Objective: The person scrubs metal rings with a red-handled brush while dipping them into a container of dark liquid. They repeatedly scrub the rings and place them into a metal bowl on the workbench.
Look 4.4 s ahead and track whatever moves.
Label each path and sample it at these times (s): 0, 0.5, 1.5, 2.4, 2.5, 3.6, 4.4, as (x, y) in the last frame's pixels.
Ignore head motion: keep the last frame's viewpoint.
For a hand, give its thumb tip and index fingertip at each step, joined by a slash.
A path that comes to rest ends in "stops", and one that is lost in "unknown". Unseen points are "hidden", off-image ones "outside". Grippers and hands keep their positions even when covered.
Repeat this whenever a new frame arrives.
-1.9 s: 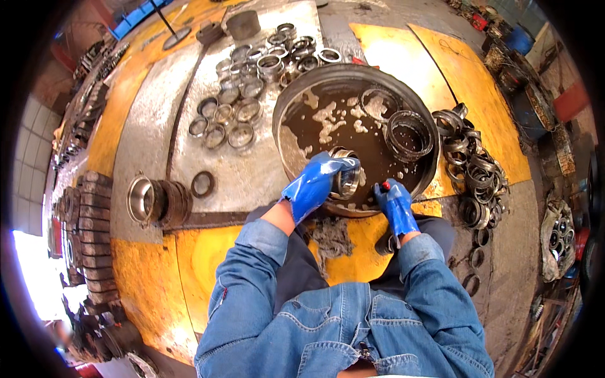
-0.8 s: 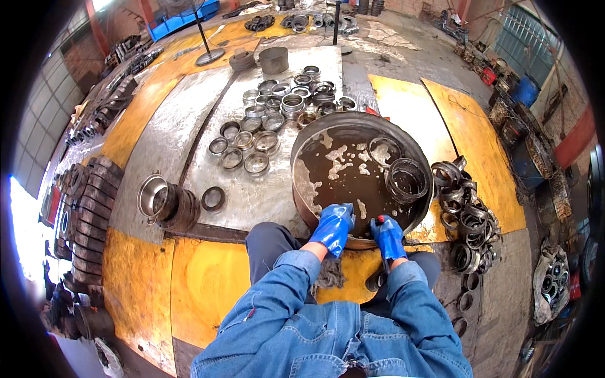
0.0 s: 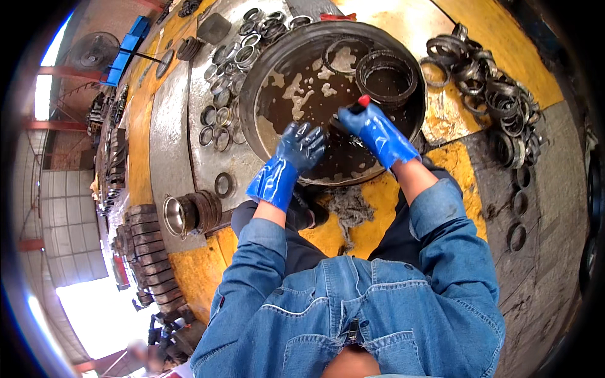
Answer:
red-handled brush: (351, 113) (352, 113) (353, 138) (354, 137) (354, 136) (344, 141) (344, 146)
left hand: (292, 121)/(310, 124) (305, 116)/(303, 119) (308, 92)/(302, 95) (301, 104)/(304, 108) (304, 107)/(304, 110) (291, 82)/(281, 91) (288, 91)/(290, 88)
right hand: (340, 113)/(348, 119) (339, 113)/(348, 122) (344, 137)/(347, 137) (343, 138)/(348, 140) (344, 137)/(350, 140) (338, 141)/(345, 144) (338, 146)/(344, 145)

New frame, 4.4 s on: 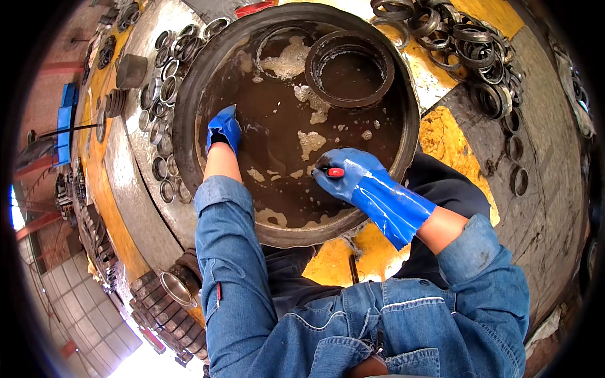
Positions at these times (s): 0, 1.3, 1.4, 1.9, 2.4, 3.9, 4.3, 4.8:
red-handled brush: (327, 171) (314, 148) (323, 136) (340, 125) (349, 119) (349, 125) (356, 124) (340, 122)
shiny metal ring: hidden (248, 158) (269, 167) (300, 163) (307, 169) (308, 166) (310, 167) (312, 161)
left hand: (232, 114)/(234, 108) (236, 166)/(227, 168) (255, 176)/(241, 179) (301, 184)/(281, 173) (312, 188)/(294, 173) (313, 189)/(295, 170) (312, 189)/(294, 170) (316, 173)/(300, 152)
right hand: (320, 176)/(325, 168) (313, 156)/(319, 145) (318, 149)/(322, 139) (326, 127)/(337, 132) (334, 120)/(349, 123) (326, 130)/(340, 129) (338, 128)/(350, 130) (332, 129)/(344, 125)

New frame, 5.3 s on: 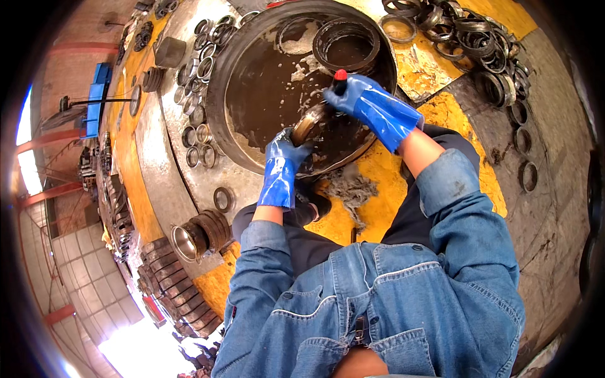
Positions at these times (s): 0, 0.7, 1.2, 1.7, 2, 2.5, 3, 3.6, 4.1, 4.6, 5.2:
red-handled brush: (337, 91) (302, 103) (341, 86) (309, 95) (335, 89) (324, 87) (337, 88) (301, 122) (303, 115) (332, 91) (328, 92)
shiny metal ring: (308, 126) (300, 132) (314, 119) (300, 130) (307, 126) (306, 127) (306, 128) (298, 137) (298, 136) (301, 132) (303, 128)
left hand: (315, 145)/(300, 135) (310, 143)/(298, 133) (319, 127)/(304, 112) (309, 144)/(296, 134) (310, 143)/(298, 134) (311, 143)/(297, 134) (311, 143)/(297, 136) (309, 143)/(299, 133) (308, 144)/(297, 135) (326, 118)/(321, 108) (306, 144)/(291, 132)
right hand: (322, 94)/(336, 94) (294, 109)/(304, 106) (332, 88)/(345, 90) (297, 104)/(313, 102) (322, 91)/(340, 94) (312, 94)/(326, 91) (324, 94)/(339, 97) (293, 118)/(305, 111) (296, 116)/(307, 110) (329, 98)/(338, 96) (318, 95)/(330, 94)

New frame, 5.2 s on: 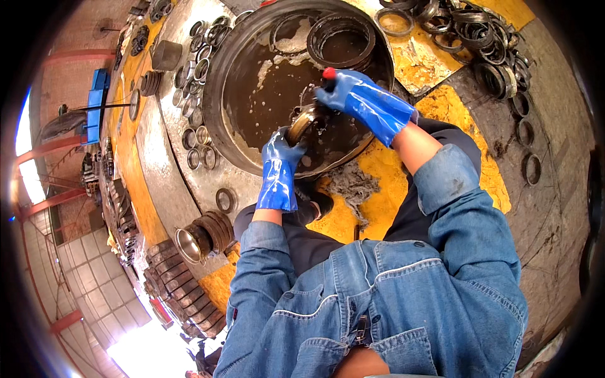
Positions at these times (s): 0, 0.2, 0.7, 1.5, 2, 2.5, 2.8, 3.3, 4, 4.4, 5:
red-handled brush: (326, 89) (339, 81) (329, 83) (330, 79) (321, 84) (323, 82) (330, 85) (329, 83) (308, 89) (325, 90) (305, 90)
right hand: (316, 93)/(328, 91) (324, 85)/(336, 83) (320, 90)/(333, 88) (321, 84)/(339, 92) (309, 93)/(326, 100) (313, 91)/(326, 90) (318, 93)/(333, 91) (317, 91)/(327, 88) (296, 96)/(309, 96) (311, 96)/(320, 91) (295, 99)/(308, 98)

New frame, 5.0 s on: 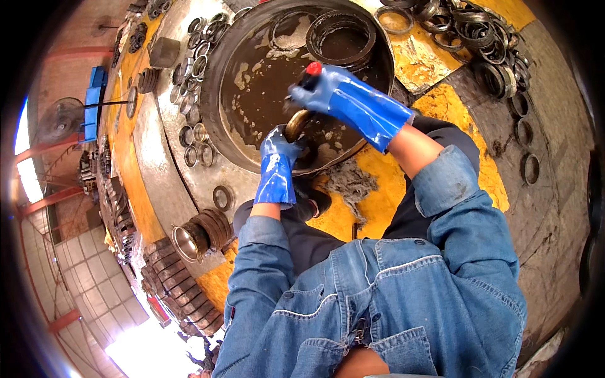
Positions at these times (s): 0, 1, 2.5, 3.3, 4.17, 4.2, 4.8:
red-handled brush: (306, 85) (324, 87) (322, 111) (314, 115) (333, 121) (329, 123) (334, 101)
shiny metal ring: (298, 126) (306, 126) (321, 121) (323, 120) (325, 116) (321, 117) (320, 120)
left hand: (306, 140)/(293, 131) (301, 137)/(294, 129) (306, 118)/(303, 122) (302, 112)/(300, 118) (305, 109)/(298, 118) (303, 110)/(296, 119) (296, 111)/(294, 121)
right hand: (295, 94)/(309, 94) (311, 85)/(320, 92) (323, 121)/(330, 114) (303, 128)/(307, 129) (324, 115)/(331, 108) (328, 116)/(332, 109) (323, 96)/(318, 101)

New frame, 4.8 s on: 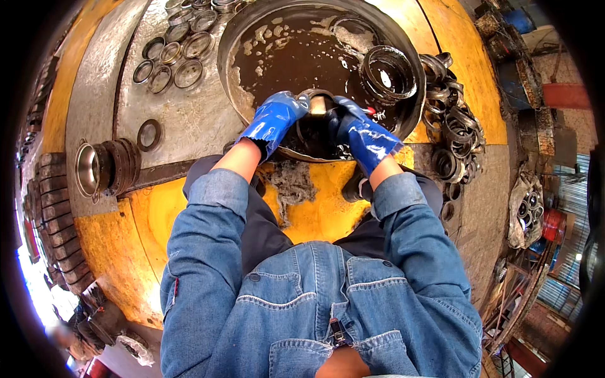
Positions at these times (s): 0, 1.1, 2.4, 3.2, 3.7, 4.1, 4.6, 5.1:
red-handled brush: (340, 109) (319, 113) (336, 109) (337, 113) (309, 113) (340, 116) (329, 116) (338, 109)
shiny metal ring: (317, 116) (316, 115) (303, 113) (301, 112) (297, 114) (299, 112) (300, 114) (309, 103)
left hand: (306, 95)/(289, 102) (309, 98)/(292, 102) (302, 98)/(288, 98) (305, 109)/(288, 107) (312, 104)/(294, 97) (302, 106)/(292, 103) (302, 102)/(297, 99) (313, 102)/(303, 93)
right hand: (334, 98)/(327, 100) (329, 118)/(330, 114) (325, 103)/(316, 113) (328, 113)/(320, 121) (312, 126)/(312, 125) (332, 115)/(323, 125) (327, 109)/(324, 94) (332, 107)/(322, 118)

